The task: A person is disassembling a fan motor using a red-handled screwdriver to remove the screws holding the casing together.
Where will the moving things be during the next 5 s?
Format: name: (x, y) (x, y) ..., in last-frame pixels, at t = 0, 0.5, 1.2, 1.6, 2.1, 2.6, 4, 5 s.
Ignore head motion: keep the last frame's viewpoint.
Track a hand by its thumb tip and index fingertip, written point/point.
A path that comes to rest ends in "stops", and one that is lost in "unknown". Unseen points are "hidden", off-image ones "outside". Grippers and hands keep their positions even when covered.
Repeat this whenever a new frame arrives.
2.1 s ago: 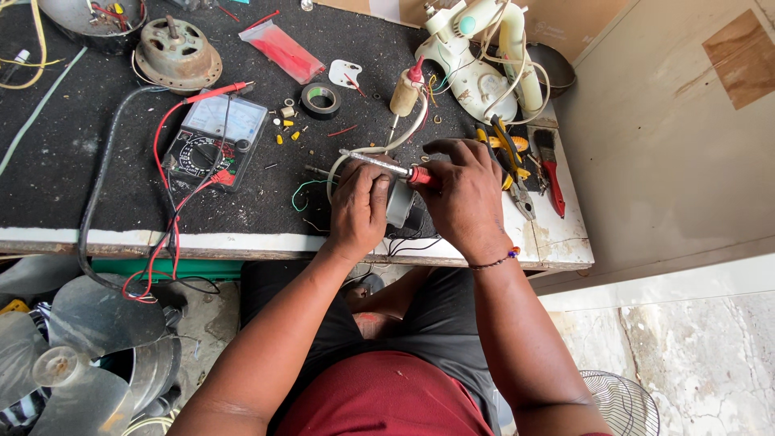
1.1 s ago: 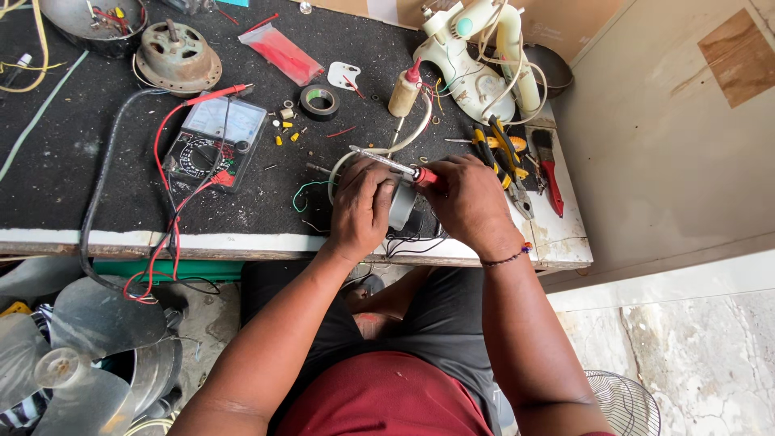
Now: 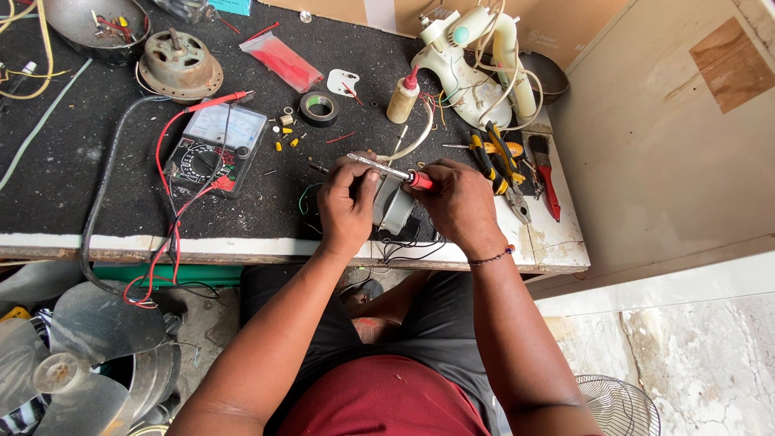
red-handled screwdriver: (415, 179) (415, 183) (413, 186) (413, 186) (413, 186) (423, 188) (459, 244) (462, 241)
left hand: (372, 170)/(374, 175) (385, 169)/(380, 172) (378, 179)/(378, 174) (380, 181)/(374, 175) (410, 224)/(377, 184) stops
right hand: (412, 190)/(417, 183) (409, 193)/(414, 186) (410, 197)/(414, 189) (410, 198)/(415, 190) (413, 198)/(415, 190) (420, 200)/(417, 182) (466, 274)/(469, 240) (491, 259)/(493, 246)

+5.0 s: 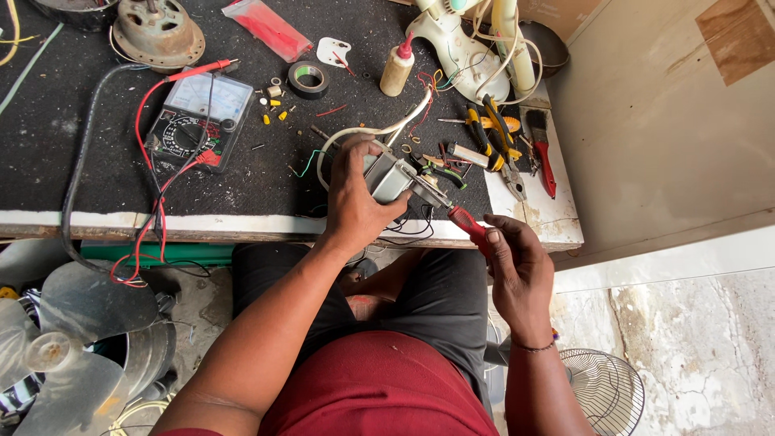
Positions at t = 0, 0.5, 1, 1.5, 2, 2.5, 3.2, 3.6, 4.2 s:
right hand: (486, 233)/(488, 220) (505, 240)/(515, 223) (506, 236)/(509, 231) (501, 236)/(507, 229) (514, 232)/(505, 230) (507, 237)/(513, 231) (509, 233)/(504, 233) (511, 238)/(509, 231) (484, 249)/(517, 226)

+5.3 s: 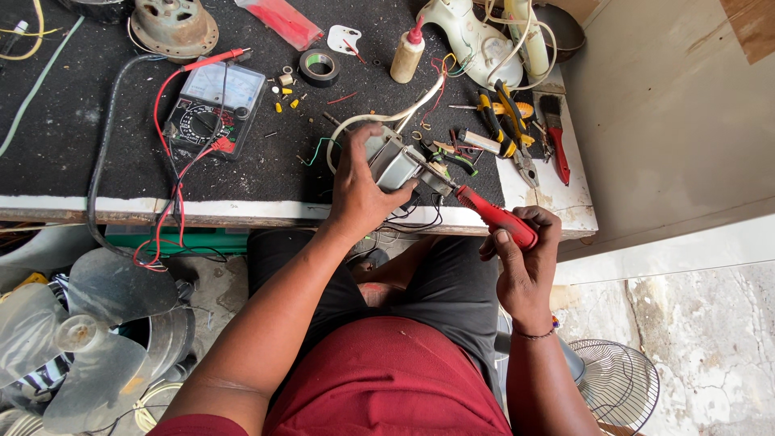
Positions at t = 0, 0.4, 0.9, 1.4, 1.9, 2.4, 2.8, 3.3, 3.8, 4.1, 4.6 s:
right hand: (502, 234)/(520, 215) (521, 225)/(518, 219) (505, 225)/(513, 214) (509, 223)/(517, 217) (507, 223)/(514, 220) (509, 216)/(517, 216) (513, 215)/(511, 219) (499, 221)/(517, 207) (516, 209)/(510, 211) (509, 209)/(507, 214) (504, 211)/(502, 216)

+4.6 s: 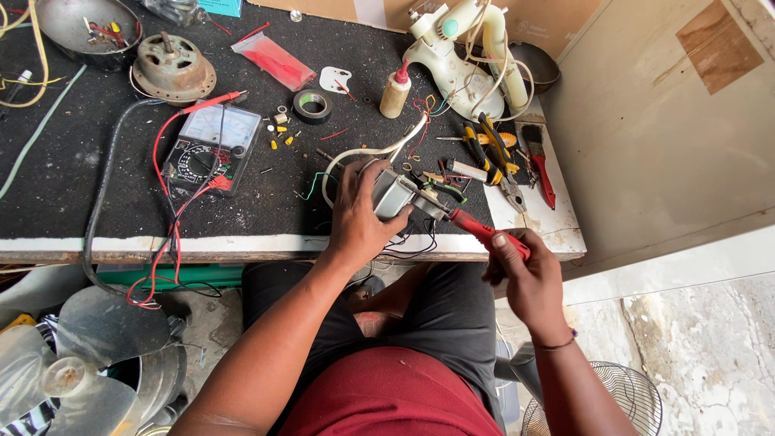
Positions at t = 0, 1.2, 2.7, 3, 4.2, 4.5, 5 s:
red-handled screwdriver: (459, 218) (449, 226) (508, 190) (487, 187) (496, 197) stops
grey fan motor with wires: (392, 195) (388, 197) (391, 194) (388, 200) (372, 160) (391, 143) (386, 135)
left hand: (407, 210)/(388, 160) (405, 211)/(383, 163) (408, 213)/(382, 159) (402, 220)/(371, 165) (384, 169)/(347, 115) (376, 128)/(367, 103) (367, 120)/(350, 99)
right hand: (495, 238)/(493, 243) (463, 253)/(462, 221) (509, 212)/(514, 204) (483, 201)/(497, 184) (483, 190)/(447, 150) (460, 211)/(451, 143) (457, 194)/(455, 178)

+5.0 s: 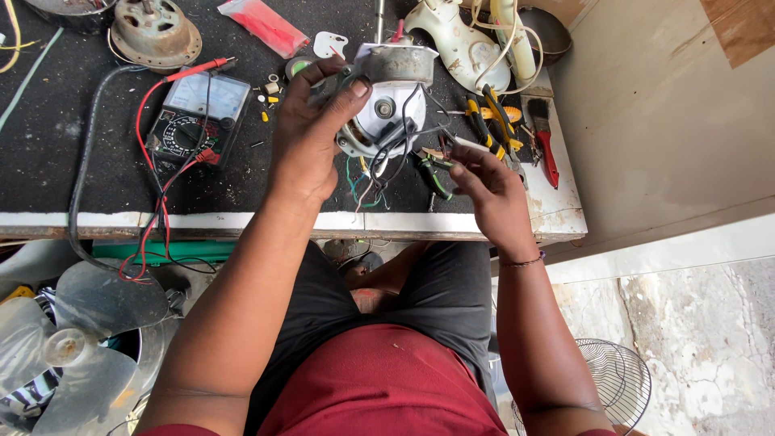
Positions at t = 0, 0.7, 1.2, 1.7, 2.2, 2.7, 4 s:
grey fan motor with wires: (380, 107) (355, 110) (376, 161) (379, 169) (374, 171) (373, 169) (393, 148)
left hand: (359, 89)/(341, 66) (318, 84)/(340, 97) (396, 164)/(372, 91) (401, 173)/(383, 112) (303, 156)/(297, 133) (345, 200)/(342, 131) (292, 106)/(293, 81)
right hand: (455, 172)/(454, 154) (445, 175)/(444, 168) (447, 178)/(441, 154) (402, 193)/(410, 175) (397, 201)/(411, 174) (401, 189)/(410, 167) (431, 184)/(434, 185)

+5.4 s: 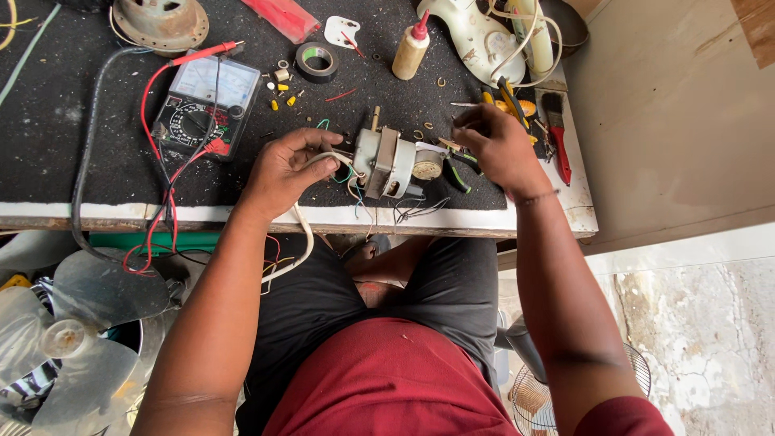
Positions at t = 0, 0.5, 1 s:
left hand: (334, 165)/(335, 143) (335, 167)/(334, 153) (333, 166)/(333, 159)
right hand: (453, 133)/(453, 122) (434, 116)/(426, 107) (440, 146)/(441, 138)

